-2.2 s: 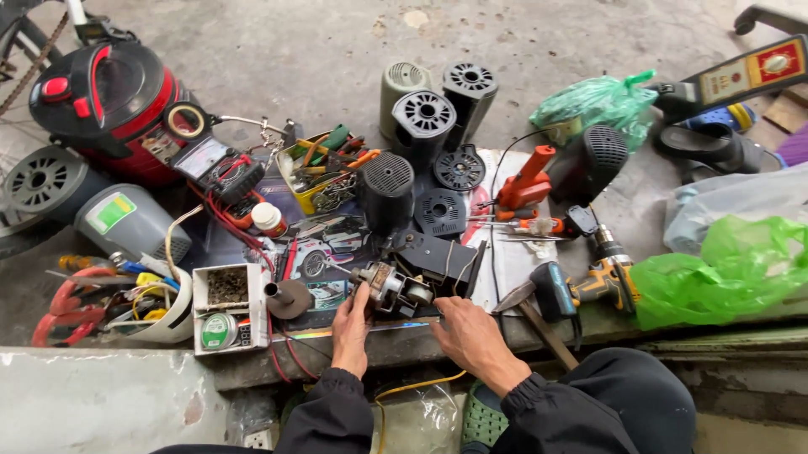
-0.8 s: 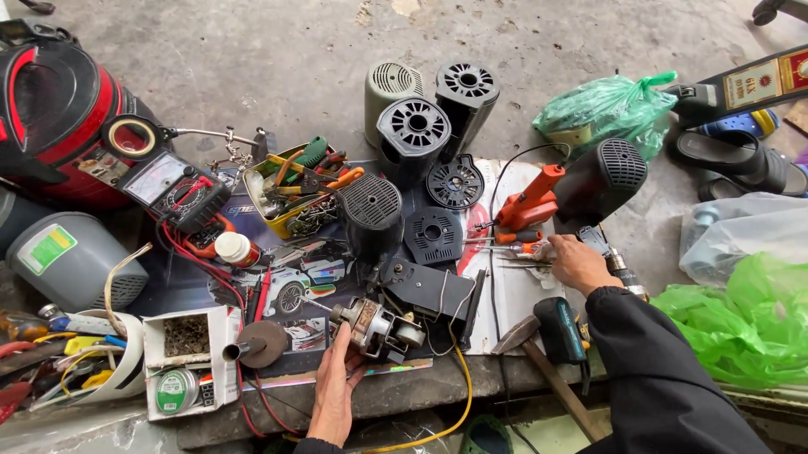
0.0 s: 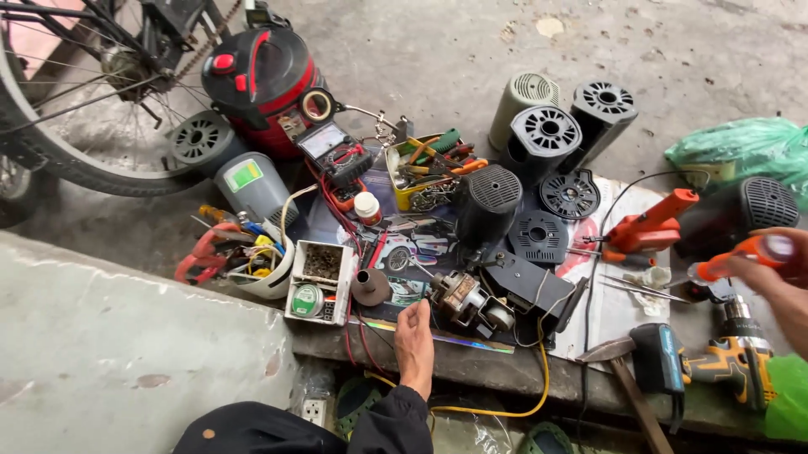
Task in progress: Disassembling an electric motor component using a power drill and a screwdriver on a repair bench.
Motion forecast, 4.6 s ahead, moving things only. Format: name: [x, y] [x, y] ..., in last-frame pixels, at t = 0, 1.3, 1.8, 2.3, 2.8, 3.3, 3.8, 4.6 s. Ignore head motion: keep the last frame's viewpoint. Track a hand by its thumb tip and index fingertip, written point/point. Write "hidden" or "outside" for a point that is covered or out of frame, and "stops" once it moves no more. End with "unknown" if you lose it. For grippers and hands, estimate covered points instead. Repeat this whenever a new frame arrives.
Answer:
orange-handled screwdriver: [732, 261] [649, 262] [664, 265] [675, 267] [705, 281] [715, 302] [701, 299] [689, 291]
black cylindrical motor cover with grille top: [490, 208] [492, 195] [532, 191] stops
left hand: [422, 304]/[421, 304] [522, 214]/[482, 161] [554, 211]/[523, 159] [513, 217]/[504, 197] [398, 289]/[413, 283] [431, 337]/[416, 317] [434, 340]/[418, 318] [366, 225]/[366, 234]
right hand: [717, 264]/[747, 244] [629, 224]/[622, 227] [644, 228]/[634, 231] [658, 230]/[661, 228] [713, 237]/[710, 229] [712, 250]/[715, 243] [700, 251]/[699, 245] [694, 243]/[683, 247]

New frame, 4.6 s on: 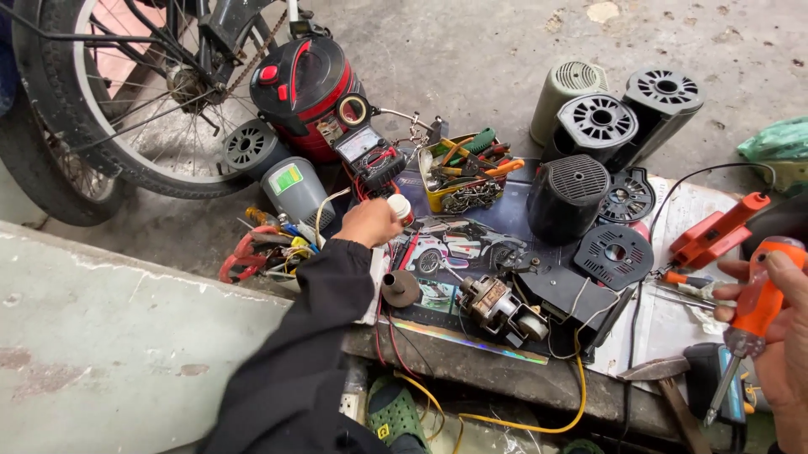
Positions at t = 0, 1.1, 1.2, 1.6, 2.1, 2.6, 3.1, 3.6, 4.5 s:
orange-handled screwdriver: [755, 313] [782, 346] [778, 343] [689, 321] [660, 294] [626, 299] [579, 292] [559, 276] [557, 282]
small metal screwdriver bit: hidden hidden hidden hidden hidden [533, 216] [563, 241] [526, 225] [516, 232]
left hand: [396, 229]/[396, 238] [391, 245]/[390, 237] [403, 247]/[392, 239] [405, 248]/[396, 238] [402, 183]/[397, 191] [521, 217]/[540, 200] [550, 247]/[560, 237] [528, 232]/[527, 207] [530, 255]/[520, 210]
right hand: [764, 256]/[751, 259] [782, 281]/[744, 292] [777, 275]/[739, 293] [673, 271]/[672, 265] [655, 244]/[640, 230] [656, 237]/[607, 238] [598, 237]/[555, 217] [567, 223]/[544, 202] [558, 226]/[546, 209]

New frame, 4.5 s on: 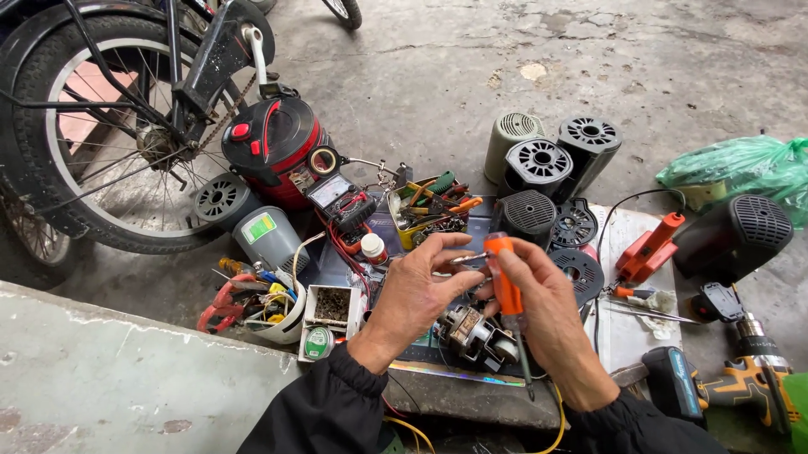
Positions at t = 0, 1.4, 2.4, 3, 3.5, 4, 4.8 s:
orange-handled screwdriver: [510, 300] [512, 306] [498, 300] [495, 287] [512, 280] [521, 274] [535, 410]
small metal screwdriver bit: [471, 259] [486, 255] [492, 251] [489, 251] [513, 241] [527, 247] hidden
left hand: [483, 277]/[472, 239] [485, 262]/[483, 250] [485, 256]/[487, 247] [477, 251]/[478, 240] [462, 240]/[467, 247] [463, 238]/[470, 241] [482, 381]/[493, 366]
right hand: [504, 250]/[495, 237] [511, 257]/[506, 240] [506, 265]/[513, 240] [494, 277]/[507, 253] [516, 267]/[528, 256] [524, 272]/[540, 265] [569, 422]/[579, 422]

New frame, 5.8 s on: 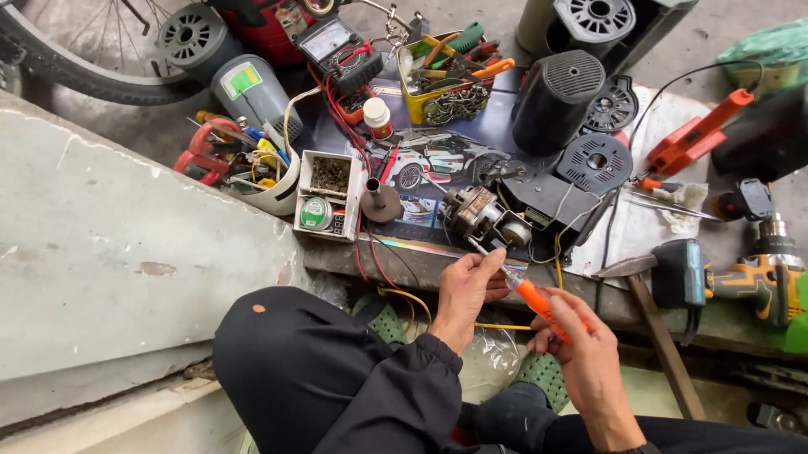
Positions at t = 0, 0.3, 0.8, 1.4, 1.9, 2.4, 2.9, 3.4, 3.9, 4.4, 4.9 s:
orange-handled screwdriver: [530, 295] [533, 287] [522, 283] [521, 289] [551, 269] [548, 274] [534, 279] [525, 278] [527, 275] [523, 261] [513, 248]
small metal screwdriver bit: hidden hidden hidden [574, 315] [572, 319] [571, 324] [553, 323] [543, 319] [544, 316] hidden hidden
left hand: [502, 251]/[498, 270] [503, 246]/[495, 258] [511, 238]/[501, 259] [493, 234]/[503, 249] [500, 223]/[514, 247] [532, 239]/[539, 249] [502, 240]/[507, 254] [492, 235]/[487, 260] [486, 233]/[489, 255] [466, 177]/[449, 192] [458, 177]/[438, 190]
right hand: [551, 302]/[539, 293] [590, 328]/[580, 296] [522, 289]/[508, 283] [525, 289]/[514, 273] [544, 290]/[551, 249] [583, 271]/[548, 269] [546, 284]/[534, 280] [536, 283]/[525, 279] [536, 278]/[526, 273] [530, 269]/[524, 256] [516, 245]/[506, 236]

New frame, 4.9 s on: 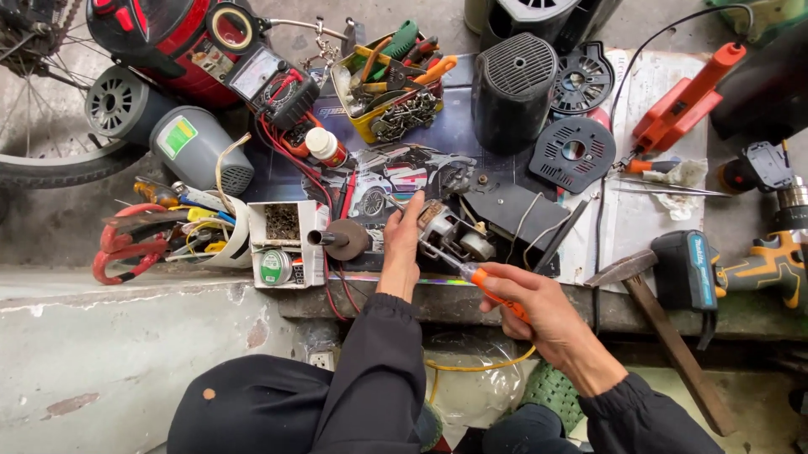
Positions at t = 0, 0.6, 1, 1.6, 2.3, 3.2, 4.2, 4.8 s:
orange-handled screwdriver: [485, 281] [467, 289] [468, 283] [475, 284] [468, 290] [468, 287] [475, 279] [469, 283]
right hand: [485, 281]/[478, 265] [468, 288]/[459, 282] [466, 280]/[461, 275] [478, 281]/[464, 276] [470, 306]/[467, 274] [470, 305]/[465, 266] [467, 284]/[467, 268] [468, 283]/[469, 274]

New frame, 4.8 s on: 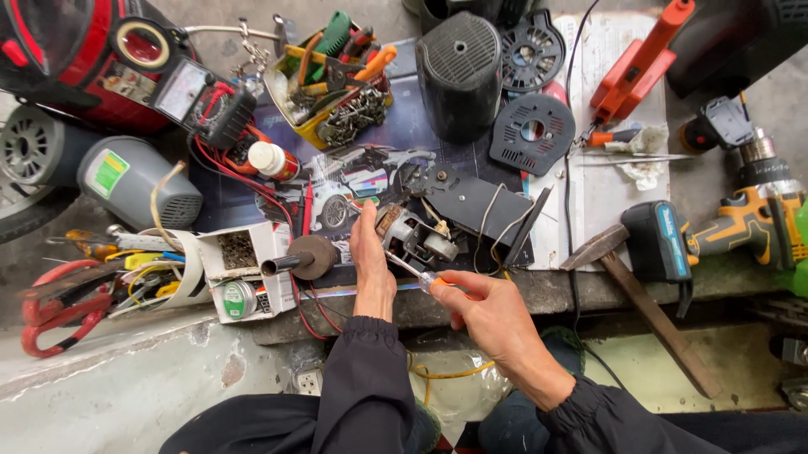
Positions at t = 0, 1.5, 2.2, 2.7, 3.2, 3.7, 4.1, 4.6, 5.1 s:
orange-handled screwdriver: [438, 286] [466, 242] [467, 240] [470, 242] [468, 239] [467, 242] [468, 239] [470, 237] [491, 239]
left hand: [370, 203]/[368, 211] [376, 202]/[375, 214] [377, 201]/[373, 213] [391, 196]/[328, 202] [394, 192]/[401, 208] [395, 193]/[403, 201] [394, 193]/[405, 198] [348, 222]/[348, 210] [385, 222]/[393, 234]
right hand: [437, 289]/[438, 276] [464, 251]/[469, 237] [475, 246]/[465, 229] [475, 256]/[465, 230] [474, 250]/[461, 228] [472, 255]/[463, 231] [465, 246]/[461, 224] [468, 248]/[466, 222] [480, 254]/[492, 225]

